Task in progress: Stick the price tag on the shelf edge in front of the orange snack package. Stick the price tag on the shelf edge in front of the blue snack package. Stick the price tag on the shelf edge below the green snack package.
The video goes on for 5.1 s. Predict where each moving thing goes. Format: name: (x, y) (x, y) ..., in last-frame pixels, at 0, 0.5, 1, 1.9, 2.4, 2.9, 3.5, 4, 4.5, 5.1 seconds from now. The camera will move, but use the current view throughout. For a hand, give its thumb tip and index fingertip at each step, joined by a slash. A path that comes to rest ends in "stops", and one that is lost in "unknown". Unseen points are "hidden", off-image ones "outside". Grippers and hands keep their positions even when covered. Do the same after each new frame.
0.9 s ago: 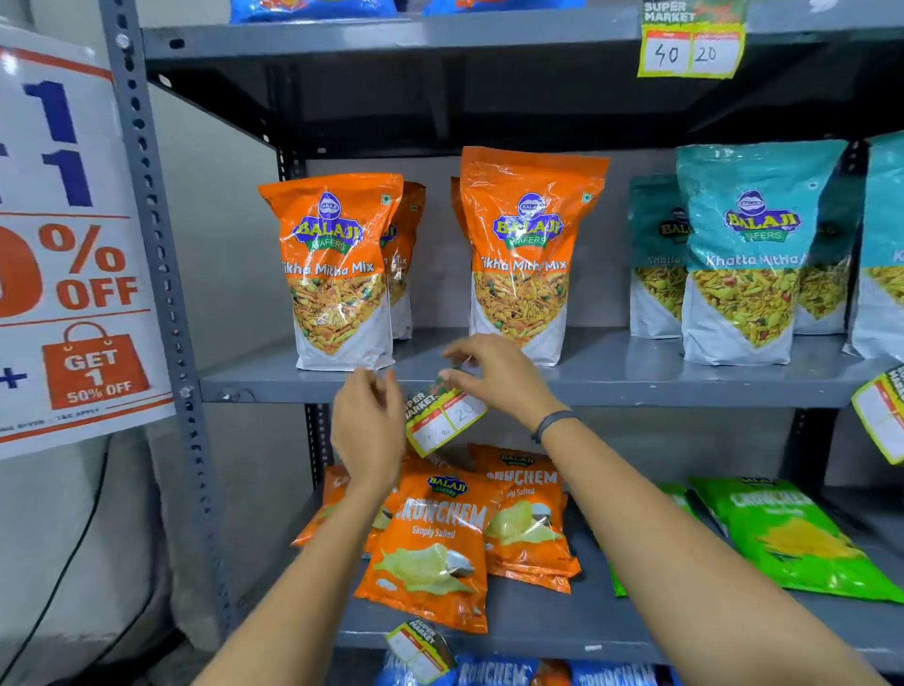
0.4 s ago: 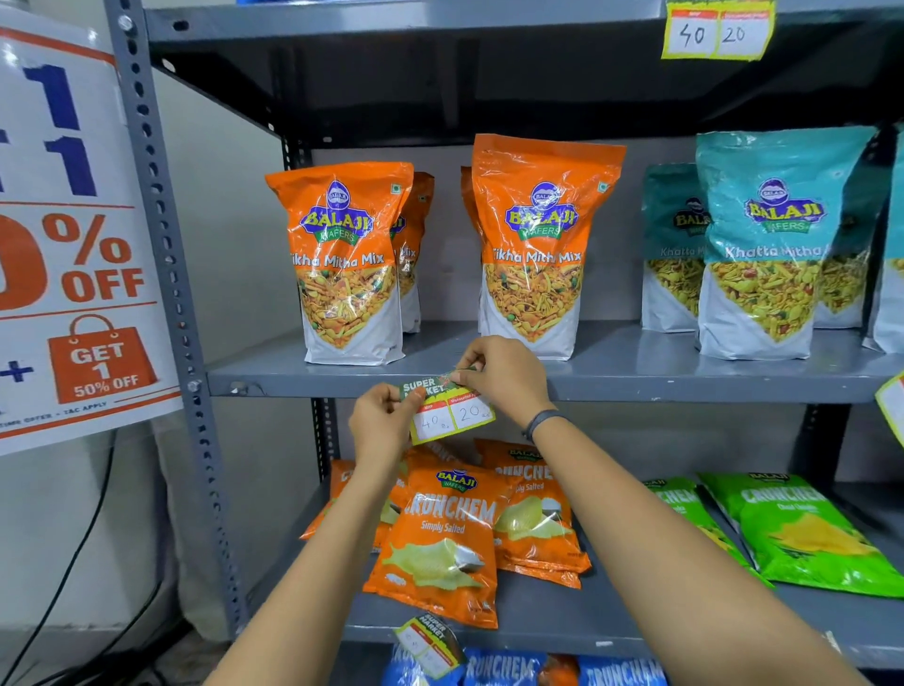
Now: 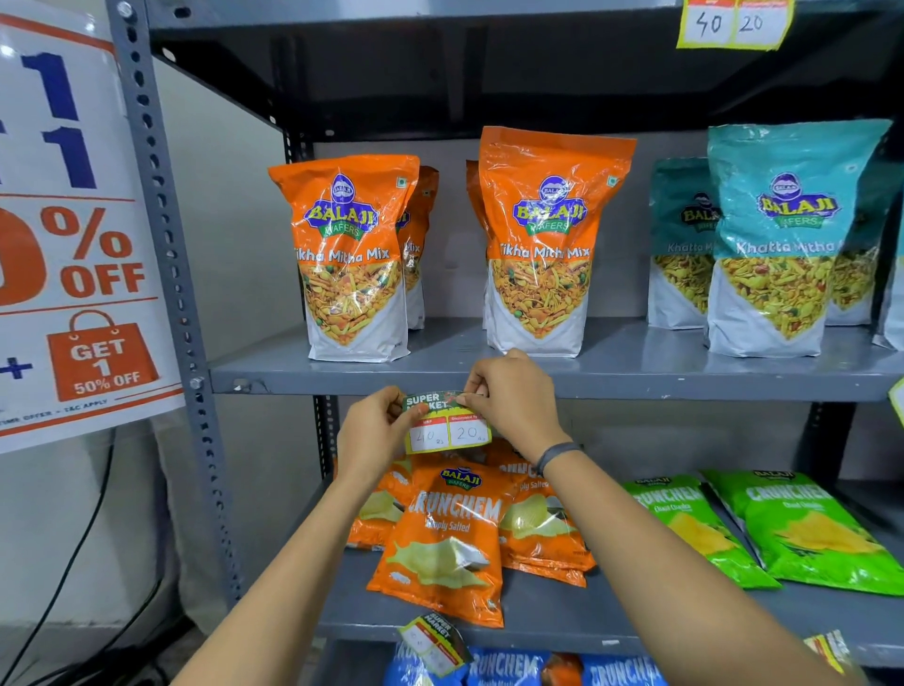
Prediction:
yellow-bordered supermarket price tag: (446, 423) (447, 403) stops
yellow-bordered supermarket price tag: (898, 400) (898, 400) (898, 400) outside outside outside outside outside outside outside
yellow-bordered supermarket price tag: (829, 651) (829, 651) (829, 651) (829, 651) (829, 651) (829, 651) (829, 651) (829, 651) (839, 655) outside
left hand: (423, 403)/(405, 419) (433, 375)/(403, 396) (444, 371)/(403, 379) outside/(894, 334) outside outside/(889, 386) outside/(884, 367) outside/(870, 421) (836, 649)/(808, 632) (840, 640)/(815, 648)
right hand: (454, 392)/(468, 391) (464, 375)/(471, 378) (469, 375)/(474, 370) outside outside outside outside outside (866, 657)/(881, 677) (858, 662)/(878, 670)

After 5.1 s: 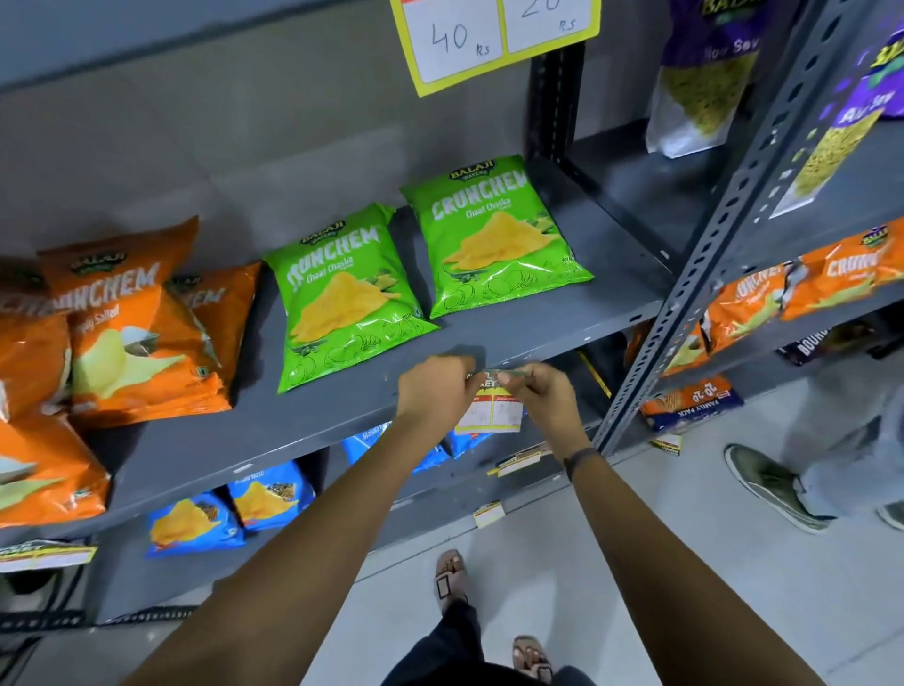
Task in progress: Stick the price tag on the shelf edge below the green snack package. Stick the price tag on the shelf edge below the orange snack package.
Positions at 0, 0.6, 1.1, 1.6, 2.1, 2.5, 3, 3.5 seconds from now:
yellow-bordered supermarket price tag: (42, 556) (42, 556) (42, 556) (42, 556) (42, 556) (32, 569) (40, 585) (53, 572)
left hand: (480, 367)/(461, 380) (435, 400)/(443, 402) (467, 369)/(442, 386) (410, 395)/(387, 410) outside (10, 535)/outside (7, 572)/(1, 586) (20, 560)/(12, 573)
right hand: (499, 377)/(507, 384) (497, 401)/(514, 394) (488, 371)/(508, 371) (486, 405)/(506, 403) (130, 528)/(141, 525) (64, 548)/(68, 557) (72, 553)/(106, 549) (100, 541)/(117, 545)

